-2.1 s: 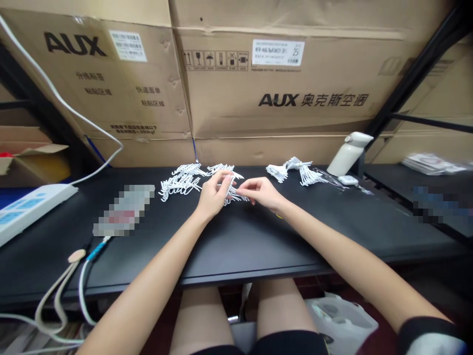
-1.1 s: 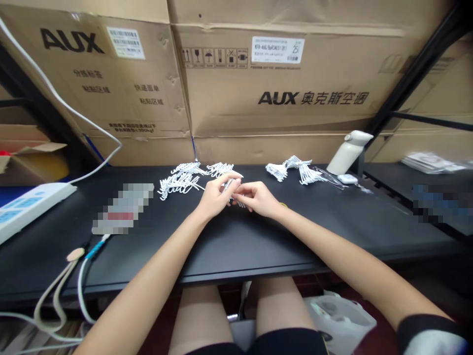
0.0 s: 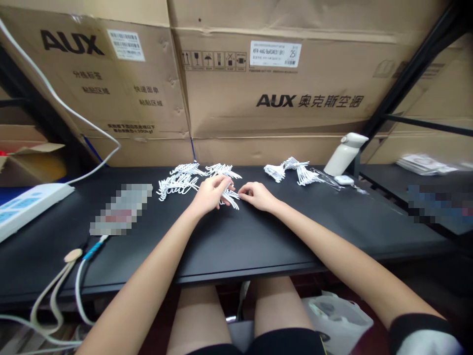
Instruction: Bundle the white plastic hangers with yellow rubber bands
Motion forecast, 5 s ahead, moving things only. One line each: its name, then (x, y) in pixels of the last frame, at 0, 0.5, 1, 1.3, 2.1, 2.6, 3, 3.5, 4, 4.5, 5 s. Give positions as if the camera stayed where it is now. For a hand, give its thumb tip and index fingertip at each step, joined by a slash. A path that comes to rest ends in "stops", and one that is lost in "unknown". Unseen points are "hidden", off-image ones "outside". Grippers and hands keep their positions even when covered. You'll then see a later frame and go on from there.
bunch of white plastic hangers: (228, 194) (226, 196) (225, 190) (225, 189) (227, 192) (229, 193) (231, 192) (228, 194) (227, 195) (230, 189) (222, 184)
white plastic hanger: (234, 193) (250, 189) (237, 176) (236, 176) (229, 189) hidden hidden hidden hidden hidden hidden
left hand: (231, 179)/(233, 185) (231, 181)/(232, 188) (226, 172)/(227, 178) (223, 170)/(225, 174) (230, 176)/(234, 176) (232, 179)/(237, 180) (234, 178)/(240, 181) (233, 173)/(241, 175) (238, 178)/(243, 179) (243, 185)/(243, 183) (212, 161)/(223, 171)
right hand: (241, 196)/(238, 198) (261, 190)/(259, 195) (246, 184)/(246, 185) (243, 185)/(243, 186) (237, 193)/(235, 195) (234, 199)/(235, 203) (230, 198)/(230, 206) (231, 198)/(230, 208) (230, 200)/(236, 212) (231, 197)/(235, 210) (240, 182)/(243, 191)

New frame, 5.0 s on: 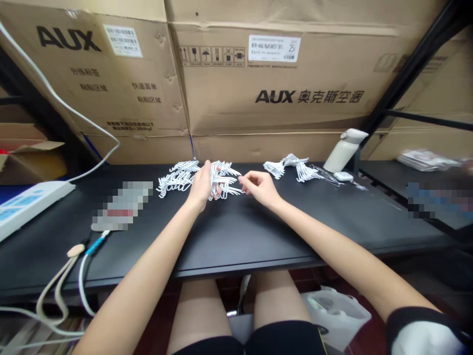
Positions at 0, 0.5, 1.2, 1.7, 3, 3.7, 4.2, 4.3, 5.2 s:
bunch of white plastic hangers: (221, 180) (227, 191) (228, 194) (230, 195) (229, 194) (227, 193) (225, 188) stops
white plastic hanger: hidden hidden (237, 188) (238, 188) (235, 188) (245, 188) (247, 174) (242, 174) (229, 186)
left hand: (211, 158)/(222, 168) (226, 174)/(228, 182) (228, 178)/(231, 186) (231, 179)/(233, 187) (229, 178)/(232, 185) (229, 178)/(230, 184) (225, 172)/(228, 178) stops
right hand: (239, 178)/(242, 187) (242, 192)/(234, 190) (250, 193)/(244, 195) (250, 191)/(246, 193) (248, 189)/(243, 192) (258, 188)/(254, 191) (254, 184)/(254, 184) (247, 186)/(249, 185) (234, 192)/(233, 194)

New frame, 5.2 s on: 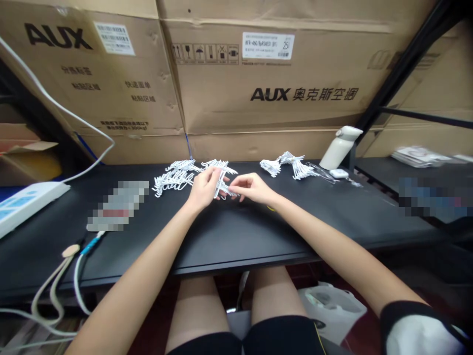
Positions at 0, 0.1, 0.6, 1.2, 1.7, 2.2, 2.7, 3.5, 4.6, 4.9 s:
bunch of white plastic hangers: (222, 185) (222, 186) (223, 189) (223, 190) (223, 188) (224, 187) (221, 188) (220, 195) (220, 193) (226, 183)
left hand: (223, 170)/(225, 176) (223, 170)/(225, 175) (225, 172)/(231, 175) (226, 173)/(229, 177) (228, 173)/(231, 176) (226, 173)/(230, 176) (223, 168)/(233, 172) (221, 166)/(233, 185) (227, 169)/(230, 187) (229, 169)/(235, 184)
right hand: (229, 190)/(229, 193) (228, 190)/(227, 193) (226, 191)/(231, 199) (227, 192)/(231, 200) (226, 193)/(229, 198) (225, 191)/(226, 199) (226, 191)/(232, 200) (225, 199)/(232, 207) (224, 197)/(231, 204) (230, 183)/(237, 192)

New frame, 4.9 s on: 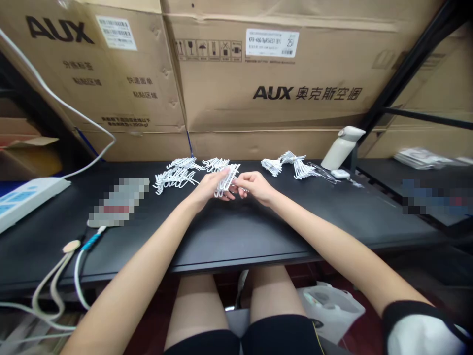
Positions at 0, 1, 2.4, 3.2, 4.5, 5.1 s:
bunch of white plastic hangers: (227, 181) (225, 191) (211, 177) (219, 183) (222, 188) (222, 192)
white plastic hanger: hidden hidden (229, 186) (239, 162) (226, 184) hidden
left hand: (230, 167)/(236, 182) (235, 175)/(236, 191) (207, 159)/(214, 165) (221, 165)/(221, 175) (230, 173)/(228, 181) (234, 177)/(232, 185)
right hand: (231, 181)/(238, 190) (228, 197)/(234, 206) (240, 184)/(234, 183) (249, 171)/(247, 171) (229, 188)/(228, 187) (228, 186)/(231, 188)

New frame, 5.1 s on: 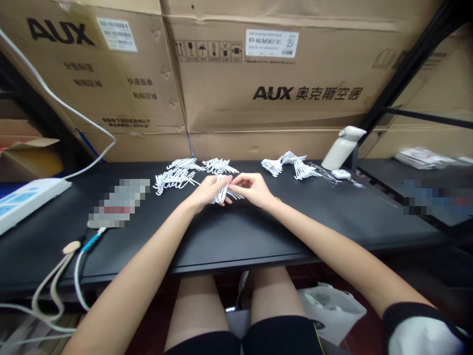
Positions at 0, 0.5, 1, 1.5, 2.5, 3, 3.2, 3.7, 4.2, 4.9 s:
bunch of white plastic hangers: (222, 192) (208, 179) (211, 181) (223, 187) (222, 186) (221, 188) (221, 188) (225, 190) (222, 187) (205, 174)
white plastic hanger: hidden (220, 188) (237, 185) (242, 165) (228, 183) hidden hidden hidden hidden hidden
left hand: (234, 177)/(232, 186) (203, 160)/(211, 166) (209, 163)/(214, 169) (228, 172)/(228, 179) (227, 172)/(228, 179) (228, 173)/(229, 179) (229, 173)/(229, 178) (233, 176)/(233, 181) (230, 175)/(229, 178) (209, 161)/(209, 165)
right hand: (228, 187)/(231, 188) (228, 198)/(221, 193) (247, 187)/(245, 190) (246, 171)/(244, 171) (235, 184)/(234, 183) (233, 184)/(234, 183) (232, 187)/(233, 184) (230, 188)/(231, 191) (228, 186)/(230, 189) (230, 199)/(227, 191)

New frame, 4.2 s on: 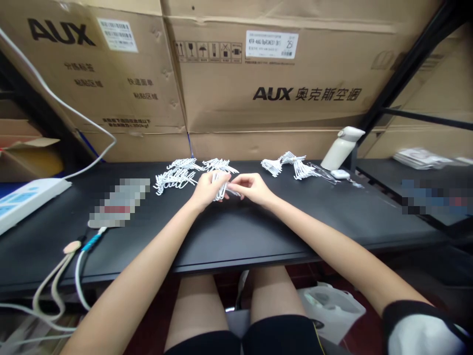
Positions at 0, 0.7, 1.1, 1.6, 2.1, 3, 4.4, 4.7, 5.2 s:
bunch of white plastic hangers: (222, 187) (206, 174) (211, 175) (219, 179) (222, 184) (220, 185) (195, 173) (197, 174) (208, 172)
white plastic hanger: hidden (224, 185) (240, 183) (238, 168) (228, 182) hidden hidden hidden hidden
white plastic hanger: hidden hidden hidden hidden hidden hidden (220, 186) (228, 184) (245, 156)
left hand: (231, 176)/(230, 178) (209, 161)/(210, 165) (213, 163)/(213, 167) (224, 169)/(224, 174) (229, 173)/(229, 177) (231, 174)/(230, 181) (204, 161)/(203, 164) (206, 162)/(204, 165) (218, 166)/(213, 171)
right hand: (229, 186)/(231, 189) (230, 199)/(227, 191) (251, 185)/(248, 188) (245, 173)/(243, 175) (237, 184)/(234, 185) (227, 188)/(227, 192) (229, 190)/(228, 183) (236, 194)/(231, 188) (255, 165)/(251, 165)

